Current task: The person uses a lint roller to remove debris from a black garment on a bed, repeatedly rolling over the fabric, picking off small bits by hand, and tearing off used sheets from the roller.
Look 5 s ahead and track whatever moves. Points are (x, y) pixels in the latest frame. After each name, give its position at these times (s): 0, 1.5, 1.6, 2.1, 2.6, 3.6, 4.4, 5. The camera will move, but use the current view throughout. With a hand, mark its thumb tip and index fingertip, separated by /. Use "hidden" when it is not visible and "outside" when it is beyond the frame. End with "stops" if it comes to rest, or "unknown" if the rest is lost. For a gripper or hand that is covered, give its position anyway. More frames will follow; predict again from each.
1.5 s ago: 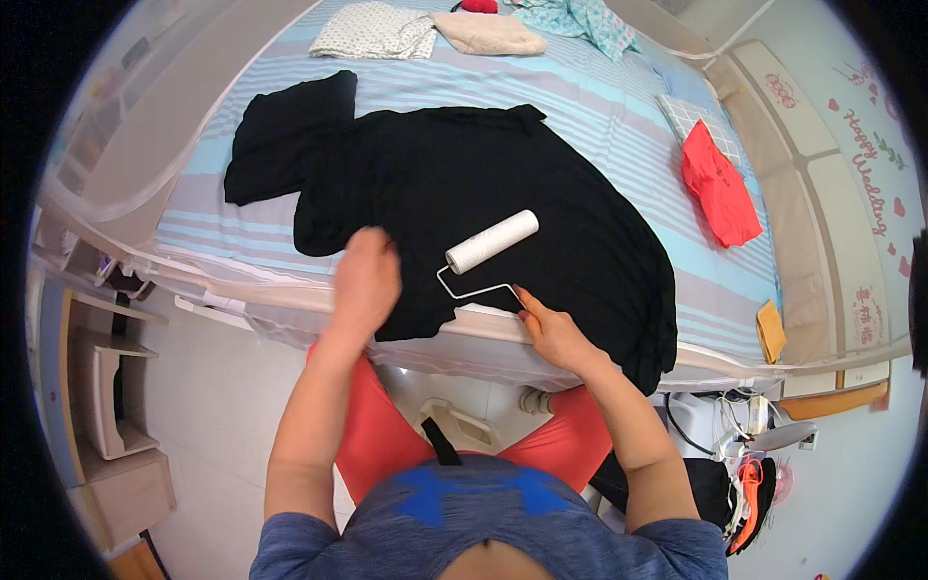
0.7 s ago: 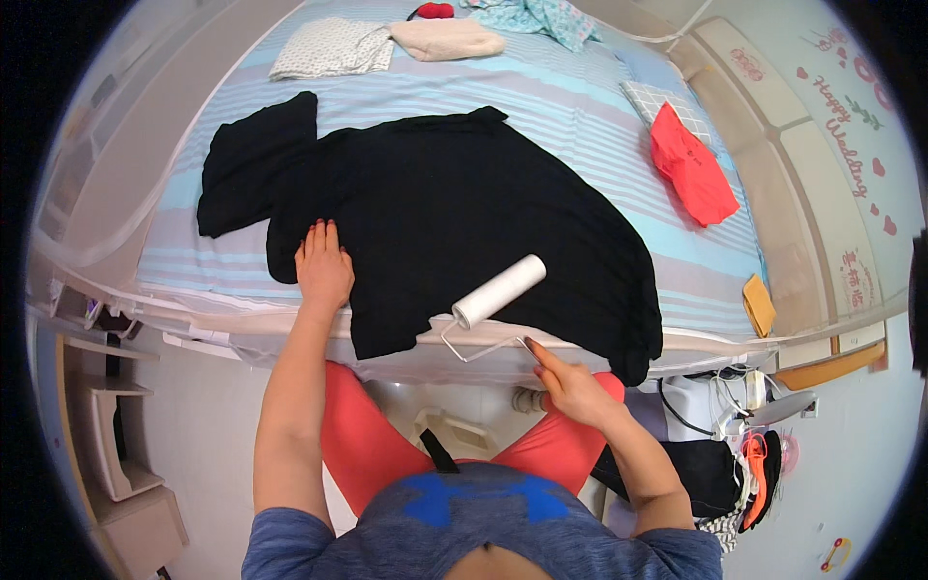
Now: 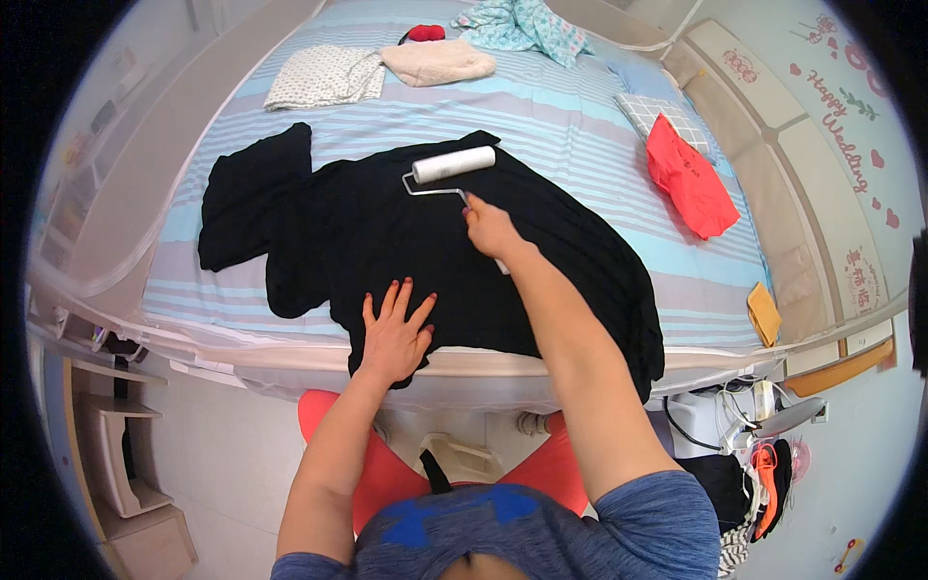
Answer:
white lint roller: (454, 165) (403, 206) (410, 216) (444, 337) (455, 348) (465, 356) (486, 445) (485, 469)
left hand: (427, 328)/(430, 296) (387, 334)/(391, 318) (376, 321)/(380, 310) (436, 376)/(426, 330) (445, 385)/(440, 343) (359, 350)/(397, 370) (405, 434)/(427, 395) (462, 441)/(447, 413)
right hand: (469, 210)/(466, 194) (441, 286)/(436, 252) (459, 309)/(457, 272) (525, 411)/(521, 387) (535, 428)/(533, 406) (513, 439)/(529, 404) (523, 427)/(477, 456) (495, 463)/(475, 449)

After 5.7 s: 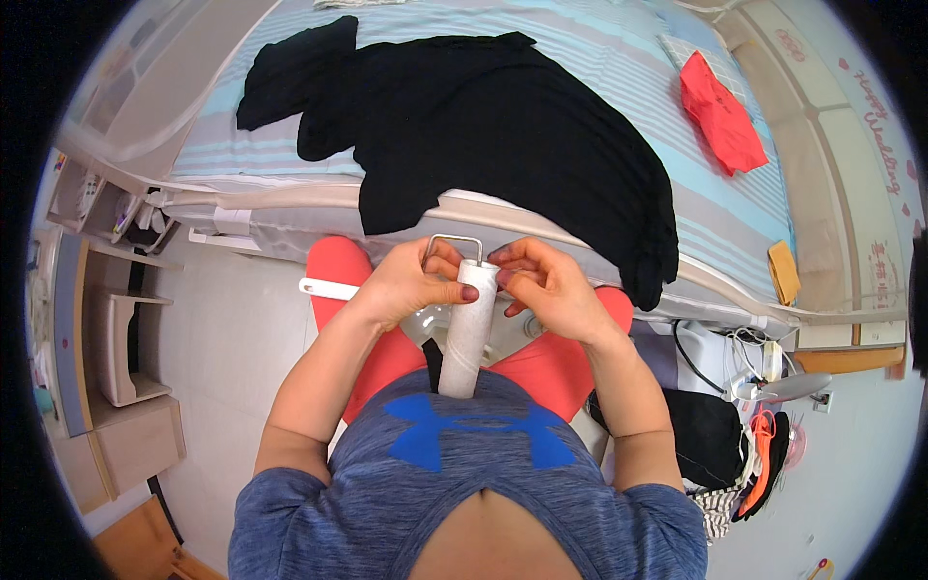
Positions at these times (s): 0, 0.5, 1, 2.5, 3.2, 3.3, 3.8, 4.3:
white lint roller: (467, 328) (471, 330) (469, 331) (464, 282) (461, 275) (465, 285) (463, 279) (463, 275)
left hand: (473, 298)/(464, 265) (487, 311)/(465, 274) (484, 313)/(463, 280) (476, 284)/(441, 243) (471, 279)/(442, 238) (475, 278)/(442, 239) stops
right hand: (505, 279)/(494, 261) (502, 289)/(497, 285) (498, 288)/(493, 286) (495, 268)/(494, 261) (497, 265)/(501, 267) (498, 267)/(503, 268) (497, 265)/(493, 260) (502, 266)/(504, 267)

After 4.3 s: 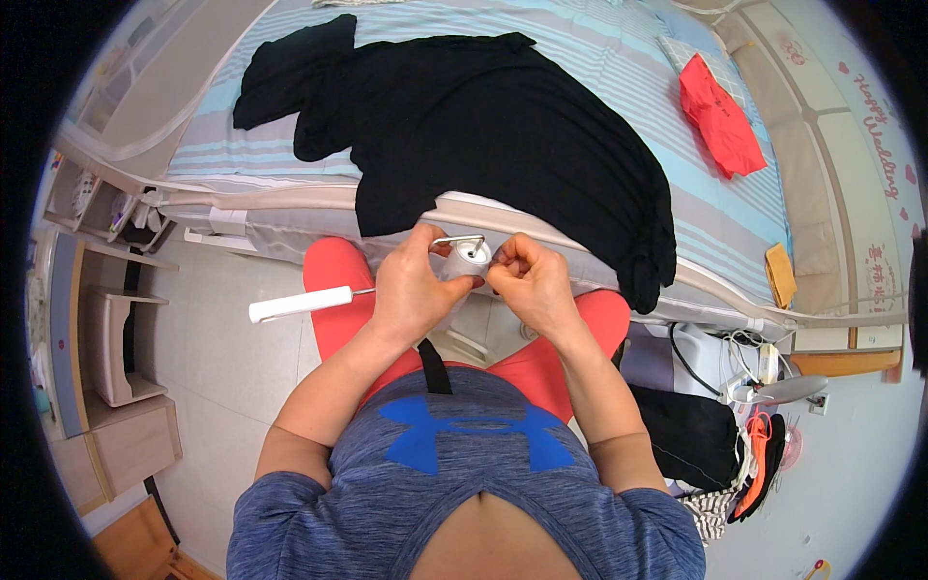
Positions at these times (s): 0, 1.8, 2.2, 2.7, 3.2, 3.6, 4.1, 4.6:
white lint roller: (460, 278) (472, 296) (475, 299) (474, 300) (475, 298) (467, 286) (475, 295) (476, 311)
left hand: (473, 277)/(443, 240) (476, 283)/(451, 244) (477, 285)/(450, 253) (475, 286)/(448, 248) (477, 284)/(447, 249) (476, 279)/(443, 244) (469, 266)/(451, 238) (445, 265)/(446, 257)
right hand: (499, 269)/(500, 271) (494, 264)/(496, 249) (495, 269)/(496, 256) (496, 266)/(493, 252) (499, 262)/(492, 251) (494, 265)/(496, 255) (513, 262)/(511, 259) (492, 246)/(486, 259)

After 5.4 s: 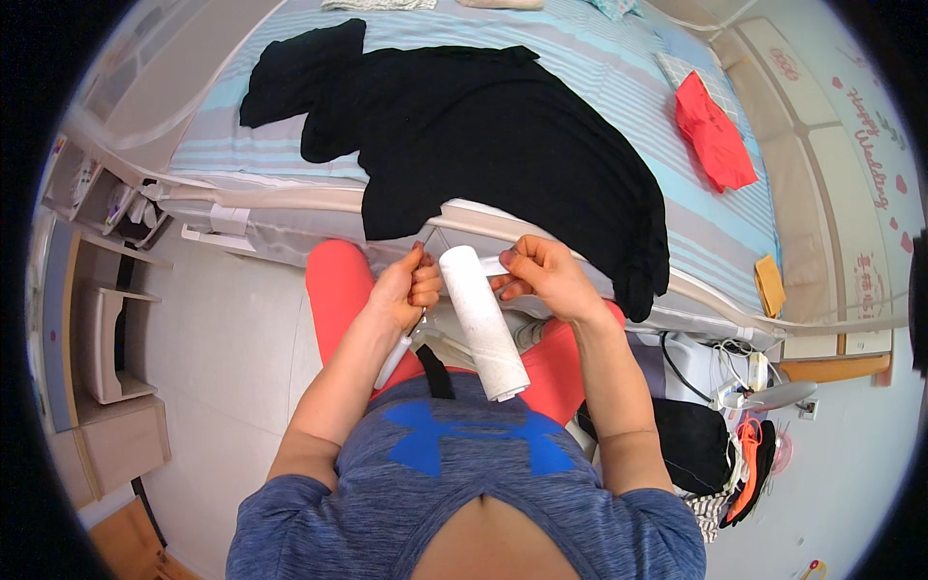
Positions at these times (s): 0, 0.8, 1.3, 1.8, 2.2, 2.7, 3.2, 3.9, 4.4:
white lint roller: (483, 322) (489, 382) (489, 357) (496, 355) (493, 355) (489, 278) (508, 204) (533, 174) (451, 155)
used white adhesive sheet: (493, 267) (535, 346) (551, 331) (567, 361) (590, 407) (579, 435) hidden hidden hidden
left hand: (416, 240)/(424, 258) (475, 313)/(469, 336) (468, 283)/(467, 305) (474, 301)/(467, 322) (474, 300)/(472, 319) (456, 241)/(461, 257) (445, 195)/(458, 210) (462, 184)/(488, 196) (420, 230)/(422, 216)
right hand: (502, 252)/(505, 267) (552, 329)/(566, 340) (596, 319)/(607, 331) (634, 337)/(650, 348) (660, 388)/(668, 397) (603, 476)/(614, 470) (585, 371)/(596, 367) (491, 313)/(493, 301) (502, 230)/(501, 204)

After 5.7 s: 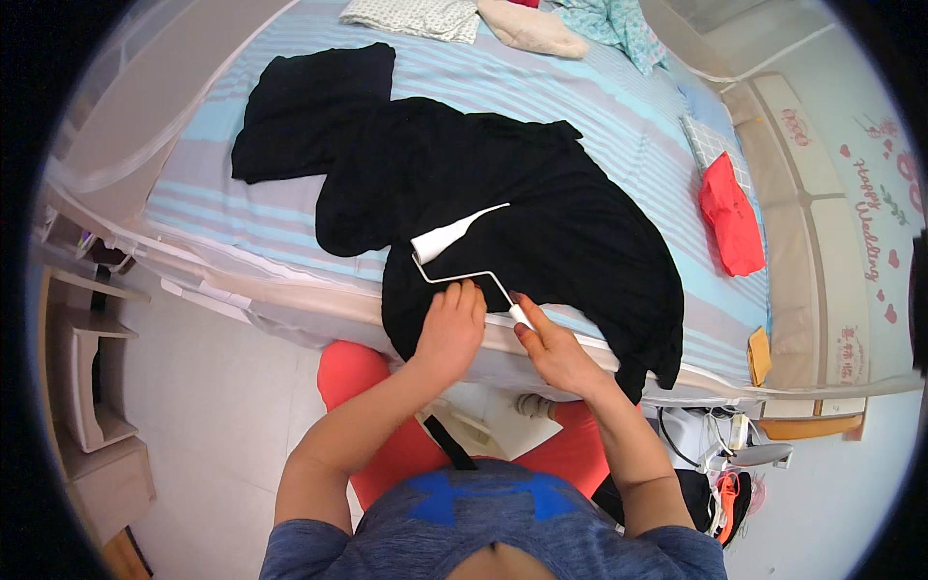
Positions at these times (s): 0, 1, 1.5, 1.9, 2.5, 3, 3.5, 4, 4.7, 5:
white lint roller: (457, 232) (431, 156) (417, 90) (419, 56) (531, 40) (533, 228) (515, 196) (503, 156) (480, 94) (487, 85)
large black shirt: (508, 217) (494, 245) (484, 249) (476, 243) (492, 254) (519, 261) (506, 255) (501, 272) (483, 254) (487, 255)
left hand: (477, 324)/(477, 300) (441, 401)/(445, 393) (437, 414)/(444, 407) (441, 412)/(448, 405) (468, 402)/(468, 388) (520, 377)/(537, 337) (526, 361)/(536, 340) (537, 423)/(524, 418) (535, 434)/(521, 426) (540, 440)/(522, 436)
right hand: (521, 328)/(518, 294) (464, 242)/(468, 216) (435, 151)/(446, 138) (425, 103)/(437, 92) (575, 168)/(579, 141) (558, 329)/(562, 299) (545, 286)/(548, 258) (522, 237)/(528, 213) (497, 158)/(506, 141) (496, 154)/(505, 137)

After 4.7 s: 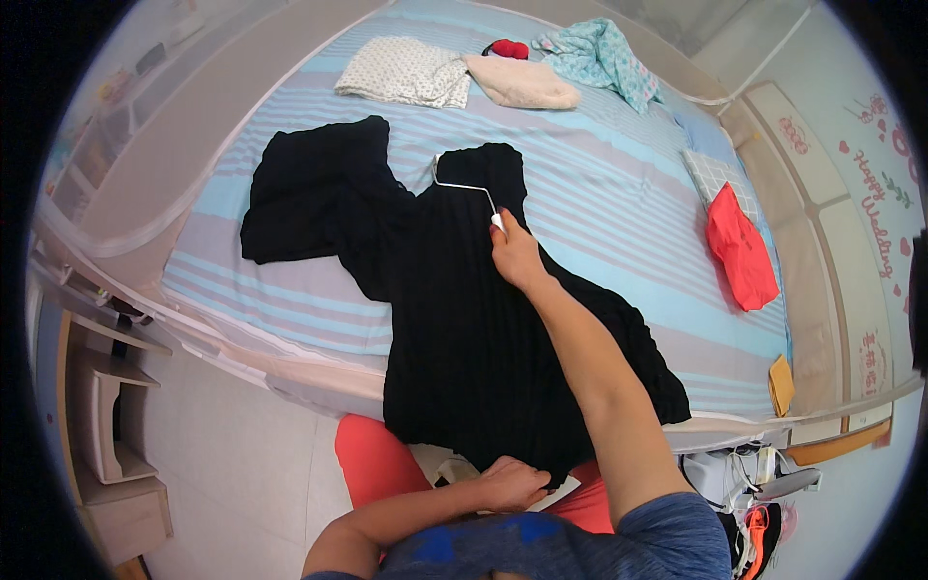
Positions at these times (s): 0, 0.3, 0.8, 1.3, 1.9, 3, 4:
white lint roller: (473, 162) (479, 152) (474, 165) (490, 174) (507, 107) (703, 164) (709, 297)
large black shirt: (486, 326) (489, 328) (485, 331) (503, 339) (498, 353) (545, 329) (524, 323)
left hand: (546, 495)/(533, 488) (551, 501)/(533, 497) (537, 478)/(527, 468) (494, 255)/(484, 244) (512, 323)/(501, 323) (452, 157)/(442, 172) (370, 345)/(361, 332)
right hand: (495, 227)/(503, 208) (493, 223)/(502, 204) (491, 238)/(498, 220) (516, 262)/(515, 240) (517, 191)/(523, 179) (672, 264)/(682, 267) (677, 394)/(686, 392)

